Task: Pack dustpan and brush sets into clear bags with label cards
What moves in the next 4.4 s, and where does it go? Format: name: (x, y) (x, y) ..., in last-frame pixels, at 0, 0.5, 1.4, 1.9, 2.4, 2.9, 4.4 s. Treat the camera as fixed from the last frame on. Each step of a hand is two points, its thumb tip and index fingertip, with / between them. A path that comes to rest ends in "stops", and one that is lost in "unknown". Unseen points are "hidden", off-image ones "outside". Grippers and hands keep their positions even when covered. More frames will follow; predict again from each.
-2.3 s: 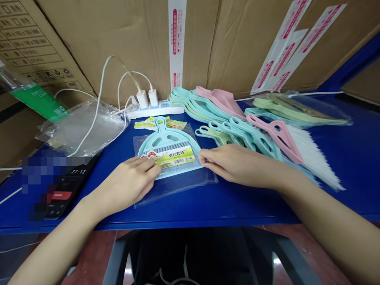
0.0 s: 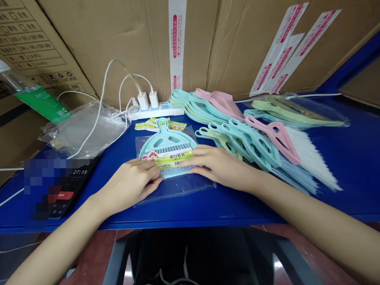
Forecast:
left hand: (160, 176)/(152, 185) (161, 172)/(156, 179) (162, 191)/(163, 188) (154, 186)/(162, 186) (156, 179)/(161, 180) (157, 179)/(161, 180) (159, 178)/(157, 182)
right hand: (186, 170)/(177, 170) (188, 168)/(178, 172) (192, 168)/(177, 172) (194, 169)/(178, 171) (195, 168)/(178, 170) (196, 168)/(183, 173) (200, 195)/(191, 176)

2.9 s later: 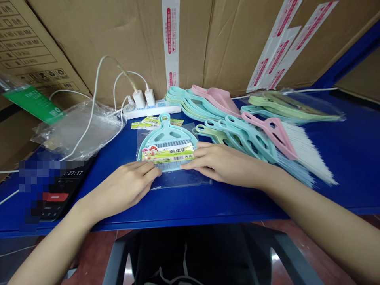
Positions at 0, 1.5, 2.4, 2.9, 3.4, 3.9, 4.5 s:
left hand: (153, 178)/(157, 179) (155, 177)/(153, 182) (149, 163)/(152, 165) (154, 169)/(155, 171) (151, 167)/(155, 170) (153, 168)/(157, 174) (149, 170)/(162, 171)
right hand: (193, 166)/(180, 172) (196, 194)/(188, 174) (195, 163)/(199, 167) (198, 162)/(199, 168) (199, 157)/(186, 162) (193, 163)/(181, 169) (191, 167)/(176, 169)

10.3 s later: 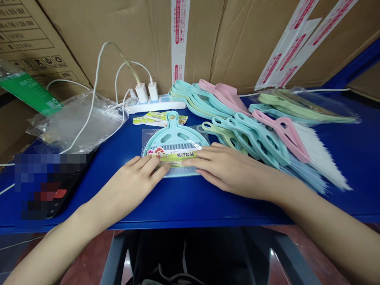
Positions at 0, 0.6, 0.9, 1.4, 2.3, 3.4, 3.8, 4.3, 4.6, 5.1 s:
left hand: (151, 172)/(167, 167) (150, 172)/(166, 167) (150, 172)/(165, 168) (158, 170)/(163, 170) (151, 166)/(162, 164) (142, 164)/(142, 164) stops
right hand: (197, 168)/(180, 167) (197, 169)/(179, 168) (197, 169)/(180, 169) (201, 167)/(192, 171) (201, 161)/(202, 168) (207, 159)/(214, 163) stops

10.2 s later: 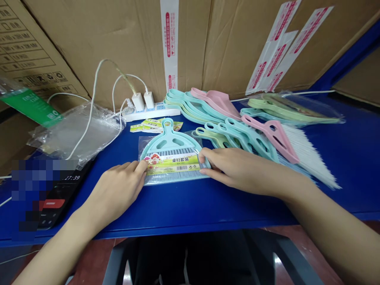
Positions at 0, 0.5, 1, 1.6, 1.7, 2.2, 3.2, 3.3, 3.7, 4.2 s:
right hand: (202, 168)/(205, 170) (201, 168)/(204, 169) (201, 168)/(204, 170) (201, 167)/(205, 171) (201, 167)/(204, 171) (202, 169)/(204, 170) (202, 169)/(203, 170) (202, 169)/(203, 170) (201, 166)/(205, 172) (198, 161)/(196, 164)

